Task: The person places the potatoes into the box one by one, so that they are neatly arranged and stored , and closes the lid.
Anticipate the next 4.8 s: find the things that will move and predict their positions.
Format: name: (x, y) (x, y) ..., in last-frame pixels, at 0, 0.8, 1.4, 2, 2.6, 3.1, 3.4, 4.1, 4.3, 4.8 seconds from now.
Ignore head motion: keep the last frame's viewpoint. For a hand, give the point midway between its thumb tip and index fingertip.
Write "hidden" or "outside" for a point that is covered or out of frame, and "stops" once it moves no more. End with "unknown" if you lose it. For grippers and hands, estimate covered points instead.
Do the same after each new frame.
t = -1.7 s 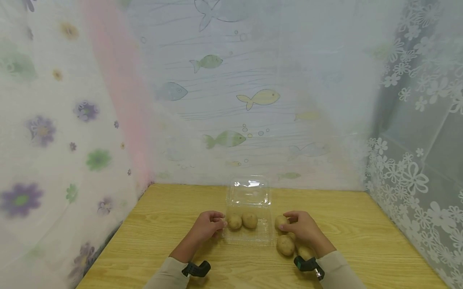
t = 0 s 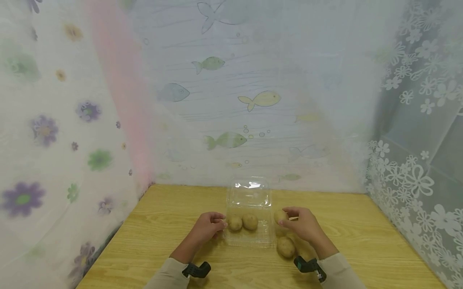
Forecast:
small yellow-brown potato: (281, 218) (275, 213) (271, 214) (267, 216) (267, 215) (265, 217) (264, 218) (264, 219) (264, 219) (263, 223)
right hand: (278, 215) (273, 211) (268, 213) (264, 215) (262, 214) (260, 216) (260, 216) (259, 217) (259, 218) (261, 223)

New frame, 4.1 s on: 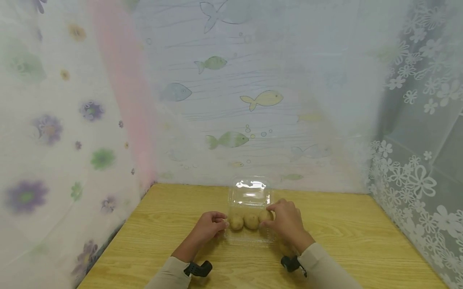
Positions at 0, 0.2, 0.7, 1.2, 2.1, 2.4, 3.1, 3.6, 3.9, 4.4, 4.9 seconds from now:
right hand: (261, 216) (261, 218) (263, 223) (262, 223) (268, 217) (277, 219) (289, 222) (301, 229) (304, 238) (302, 246) (302, 248)

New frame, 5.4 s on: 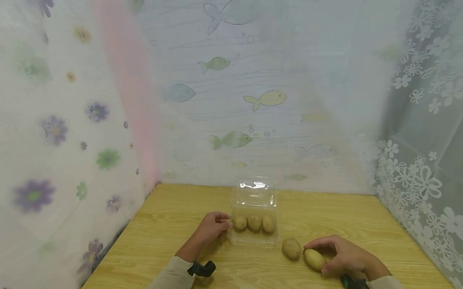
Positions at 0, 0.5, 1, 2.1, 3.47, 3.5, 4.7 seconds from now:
oblong yellow potato: (315, 259) (314, 259) (313, 256) (298, 232) (269, 223) (268, 223) (250, 226)
right hand: (311, 256) (310, 255) (310, 250) (292, 230) (263, 221) (263, 221) (247, 225)

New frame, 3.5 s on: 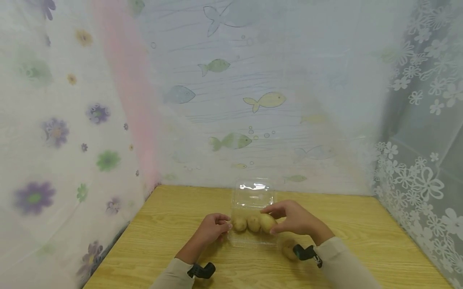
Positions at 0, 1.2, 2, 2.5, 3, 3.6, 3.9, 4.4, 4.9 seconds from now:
oblong yellow potato: (268, 224) (250, 227) (245, 232) (244, 234) stops
right hand: (263, 222) (247, 227) (244, 231) stops

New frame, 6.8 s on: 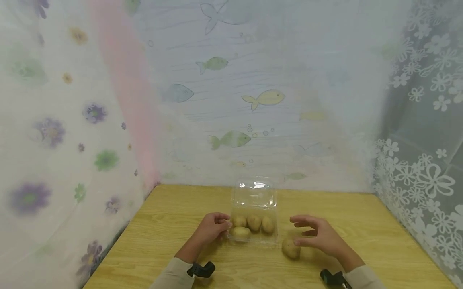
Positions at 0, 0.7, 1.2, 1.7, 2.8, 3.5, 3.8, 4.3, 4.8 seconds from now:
plump brownish potato: (291, 249) (291, 249) (291, 248) (291, 247) (292, 248) (290, 240) (290, 233) (283, 222) (279, 218)
right hand: (291, 228) (288, 239) (287, 244) (288, 246) (288, 246) (287, 239) (286, 233) (278, 223) (274, 218)

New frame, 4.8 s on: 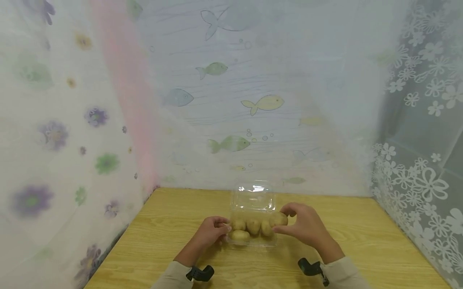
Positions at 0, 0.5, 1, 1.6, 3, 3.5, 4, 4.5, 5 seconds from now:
plump brownish potato: (279, 222) (272, 226) (269, 234) (267, 239) (266, 240) stops
right hand: (273, 222) (267, 228) (265, 235) (263, 241) (263, 244) (263, 242) stops

